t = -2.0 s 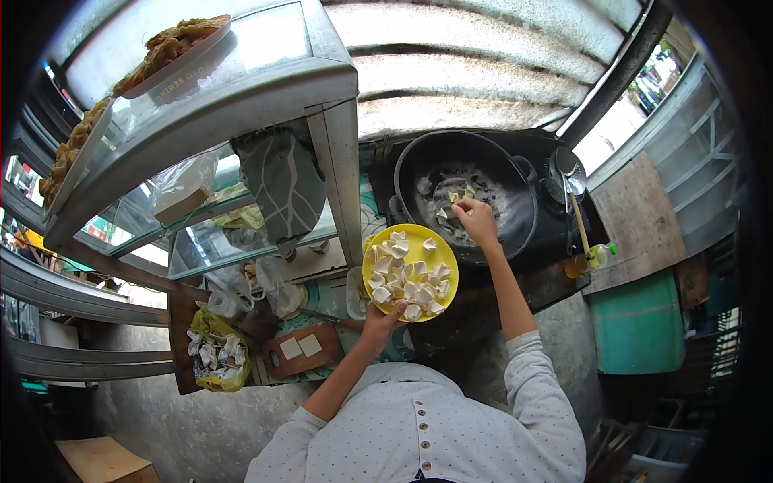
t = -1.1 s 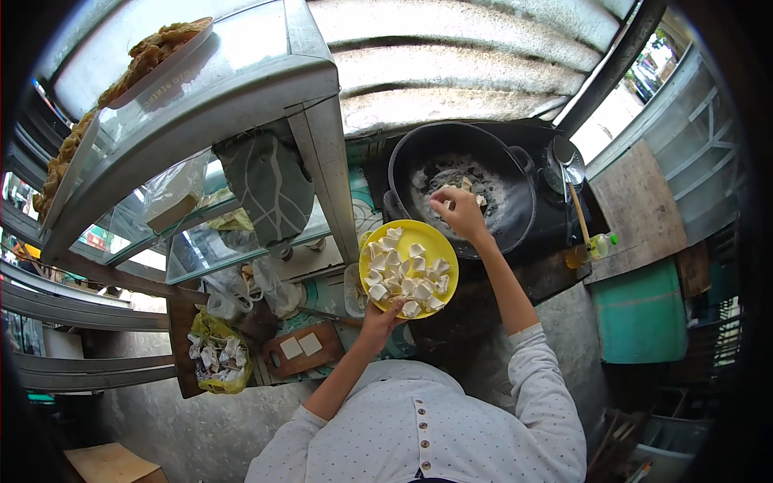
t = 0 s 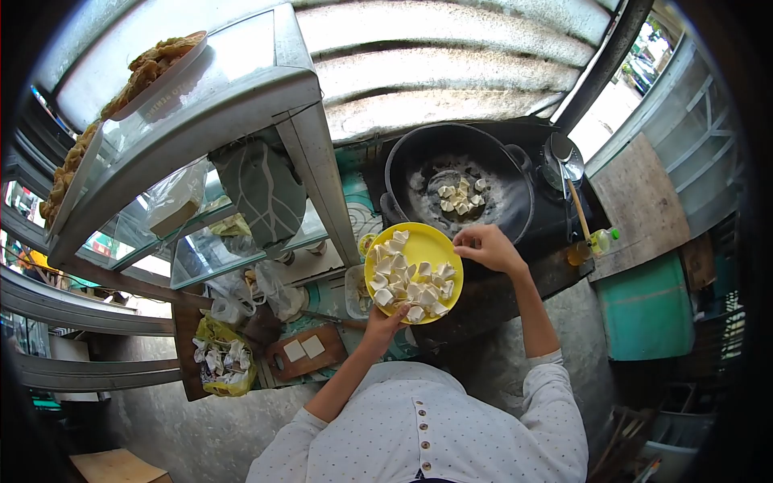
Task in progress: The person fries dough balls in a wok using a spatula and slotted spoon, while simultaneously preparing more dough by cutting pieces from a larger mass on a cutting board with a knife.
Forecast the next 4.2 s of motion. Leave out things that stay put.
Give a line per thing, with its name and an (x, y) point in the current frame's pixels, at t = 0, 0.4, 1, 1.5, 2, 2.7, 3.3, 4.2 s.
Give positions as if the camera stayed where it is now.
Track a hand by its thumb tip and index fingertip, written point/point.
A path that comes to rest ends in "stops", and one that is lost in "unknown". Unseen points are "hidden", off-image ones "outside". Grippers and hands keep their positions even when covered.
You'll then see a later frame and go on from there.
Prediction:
yellow plastic plate: (413, 273) (420, 275) (459, 315) (471, 325) (454, 319) (419, 341) stops
clear plastic container: (356, 292) (356, 292) (356, 292) (356, 292) (356, 292) (380, 289) (382, 294) (371, 300)
gold metal spoon: hidden hidden (394, 298) (394, 298) (394, 298) (382, 292) (382, 288) (342, 313)
small folded dumpling: (446, 270) (452, 238) hidden hidden hidden hidden hidden hidden
left hand: (407, 304)/(397, 288) (411, 306)/(401, 288) (438, 337)/(436, 320) (447, 329)/(444, 328) (353, 342)/(353, 335) (353, 304)/(348, 303) (354, 279)/(352, 279) (322, 308)/(339, 296)
right hand: (460, 246)/(460, 241) (455, 238)/(456, 233) (513, 247)/(512, 239) (502, 325)/(492, 320) (488, 317)/(498, 313) (400, 292)/(400, 292) (395, 299)/(398, 292) (363, 333)/(362, 325)

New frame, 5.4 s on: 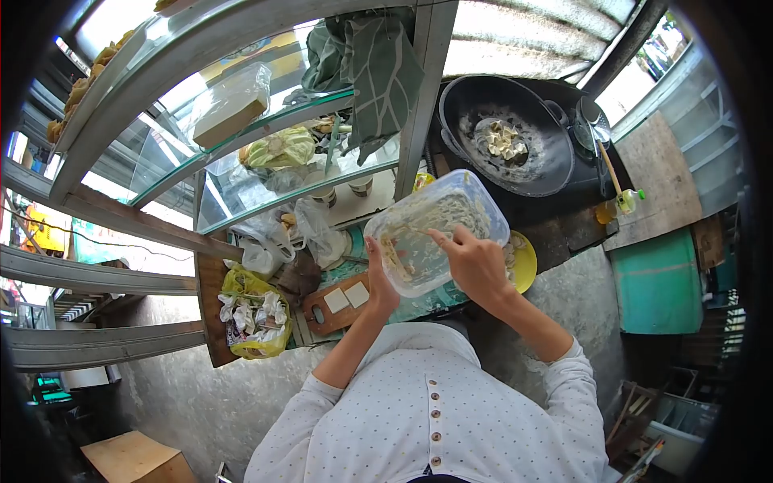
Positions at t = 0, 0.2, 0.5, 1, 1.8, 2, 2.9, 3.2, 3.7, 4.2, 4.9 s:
clear plastic container: (436, 232) (438, 227) (439, 231) (430, 228) (435, 244) (435, 253) (432, 246) (421, 237) (423, 245) stops
gold metal spoon: (413, 229) (414, 226) (409, 233) (412, 225) (415, 267) (409, 272) (409, 258) (414, 253) (407, 268) (404, 261) (421, 258)
left hand: (364, 238)/(383, 230) (366, 237)/(384, 226) (364, 241)/(384, 228) (350, 248)/(374, 229) (360, 252)/(386, 228) (356, 258)/(386, 236) (357, 253)/(376, 228) (343, 252)/(373, 224) (351, 259)/(362, 230) (352, 255)/(369, 223) (358, 255)/(363, 225)
right hand: (452, 248)/(433, 230) (453, 247)/(434, 231) (449, 255)/(429, 238) (451, 251)/(432, 229) (446, 277)/(446, 276) (440, 280)/(439, 277) (436, 274)/(431, 263) (443, 272)/(440, 262) (444, 288)/(435, 277) (437, 277)/(431, 269) (451, 268)/(452, 264)

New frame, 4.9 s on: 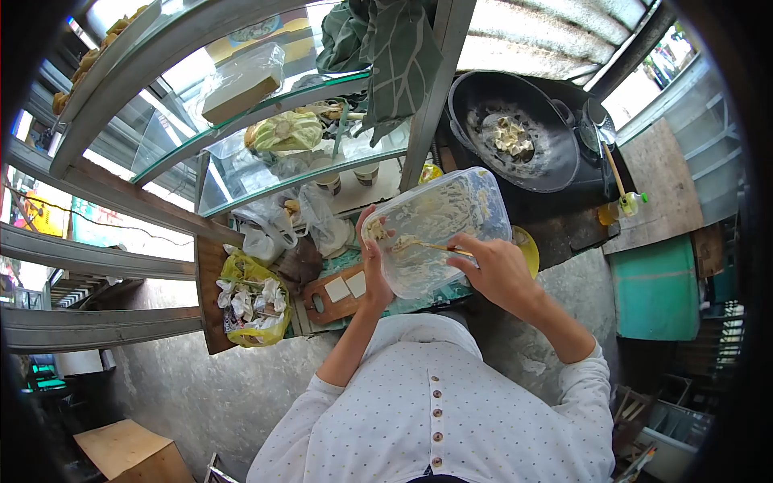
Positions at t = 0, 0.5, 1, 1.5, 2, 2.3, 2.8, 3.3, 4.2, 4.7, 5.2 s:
clear plastic container: (436, 232) (437, 233) (444, 247) (430, 238) (421, 227) stops
gold metal spoon: (429, 245) (440, 247) (428, 272) (453, 247) (445, 253) (422, 259) (426, 258) (426, 261) (441, 265) (445, 275) (448, 277)
square dough wrapper: (358, 284) (358, 284) (358, 284) (358, 284) (359, 281) (361, 280) (390, 242) (396, 241) (399, 244) (402, 259) (403, 260)
left hand: (365, 240)/(370, 210) (372, 233)/(380, 209) (387, 230)/(396, 214) (394, 219)/(387, 217) (362, 293)/(351, 275) (363, 284)/(355, 274) (383, 254)/(394, 249) (386, 254)/(398, 245) (386, 254)/(403, 251) (389, 264)/(406, 265) (392, 268)/(409, 267)
right hand: (460, 255)/(461, 251) (475, 267)/(461, 251) (460, 277)/(450, 274) (479, 260)/(472, 262) (465, 271)/(457, 271) (445, 274)/(437, 273) (443, 276)/(437, 265) (443, 282)/(438, 266) (470, 284)/(461, 268) (476, 290)/(463, 274) (478, 291)/(468, 277)

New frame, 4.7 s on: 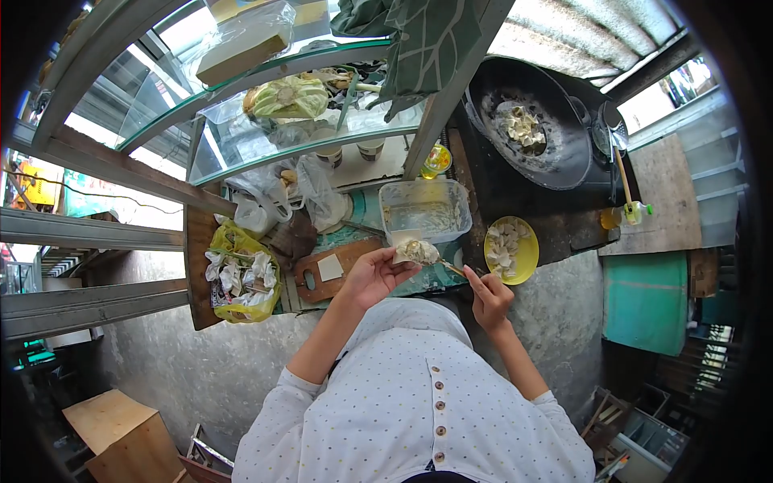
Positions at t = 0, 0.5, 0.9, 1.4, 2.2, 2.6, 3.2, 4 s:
gold metal spoon: (446, 263) (449, 266) (440, 221) (420, 217) stops
square dough wrapper: (408, 248) (410, 249) (375, 232) (412, 248) (424, 242) (420, 238) (444, 252) (537, 255)
left hand: (389, 248)/(408, 250) (392, 252)/(410, 252) (360, 235)/(370, 228) (399, 250)/(402, 244) (408, 253)/(417, 244) (411, 243)/(415, 233) (431, 257)/(434, 243) (411, 229)/(407, 223)
right hand: (477, 283)/(467, 266) (479, 284)/(471, 270) (467, 239)/(463, 229) (424, 241)/(420, 235) (431, 245)/(434, 227) (431, 239)/(454, 216) (444, 254)/(466, 243) (535, 258)/(548, 249)

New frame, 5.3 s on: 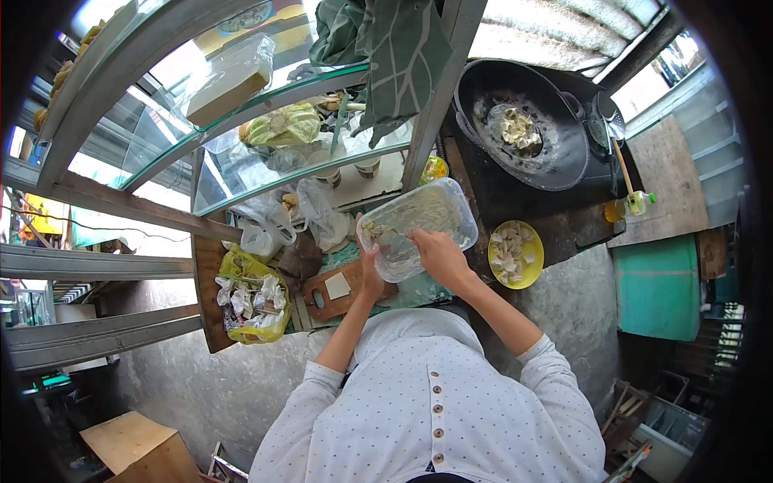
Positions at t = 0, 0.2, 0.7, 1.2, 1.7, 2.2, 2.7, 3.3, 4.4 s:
clear plastic container: (418, 228) (419, 228) (422, 217) (424, 218) (428, 224) (413, 214) (407, 209) (411, 216) (421, 218)
gold metal spoon: (399, 234) (397, 233) (393, 236) (396, 247) (398, 238) (403, 242) (417, 233) (433, 241) (395, 247)
left hand: (368, 248)/(371, 232) (369, 250)/(371, 234) (370, 254)/(377, 235) (380, 261)/(378, 231) (378, 262)/(383, 236) (368, 258)/(372, 233) (365, 257)/(367, 233) (373, 264)/(371, 238) (375, 271)/(382, 241)
right hand: (420, 242)/(414, 237) (420, 247)/(412, 237) (419, 260)/(407, 242) (426, 274)/(413, 256) (428, 266)/(416, 248) (432, 272)/(423, 251) (447, 256)/(440, 241) (460, 254)/(455, 249) (430, 272)/(418, 254)

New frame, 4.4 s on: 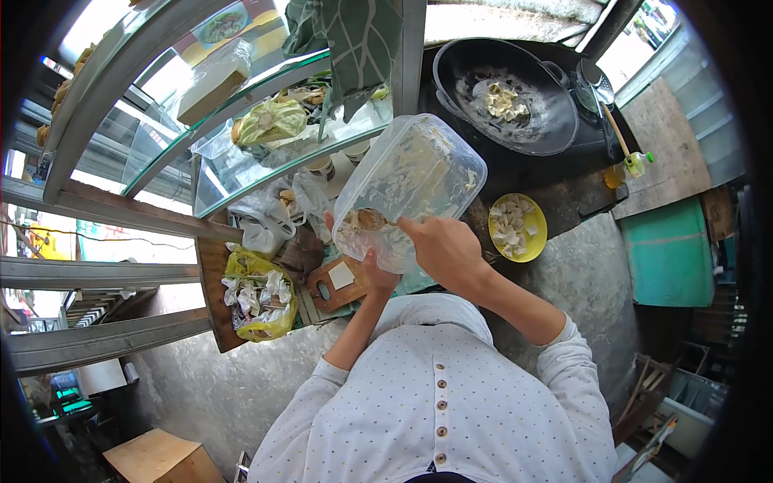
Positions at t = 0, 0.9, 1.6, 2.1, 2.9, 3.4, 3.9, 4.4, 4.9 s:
clear plastic container: (409, 192) (414, 191) (418, 192) (427, 199) (412, 192) (416, 200) stops
gold metal spoon: (385, 221) (383, 235) (400, 219) (393, 217) (432, 202) (451, 224) (432, 240) (410, 241) (426, 237)
square dough wrapper: (341, 275) (341, 275) (341, 275) (341, 275) (341, 275) (341, 275) (340, 275) (370, 245) (402, 223)
left hand: (369, 248)/(375, 220) (378, 237)/(371, 216) (394, 242)/(367, 214) (386, 242)/(373, 215) (367, 227)/(367, 212) (375, 220)/(365, 212) (343, 284)/(329, 271) (363, 250)/(363, 245) (400, 237)/(405, 225)
right hand: (422, 241)/(409, 225) (413, 249)/(405, 241) (429, 233)/(429, 227) (424, 230)/(418, 224) (462, 218)/(454, 208) (473, 241)/(468, 234) (452, 250)/(447, 244) (432, 256)/(428, 251) (439, 250)/(434, 247)

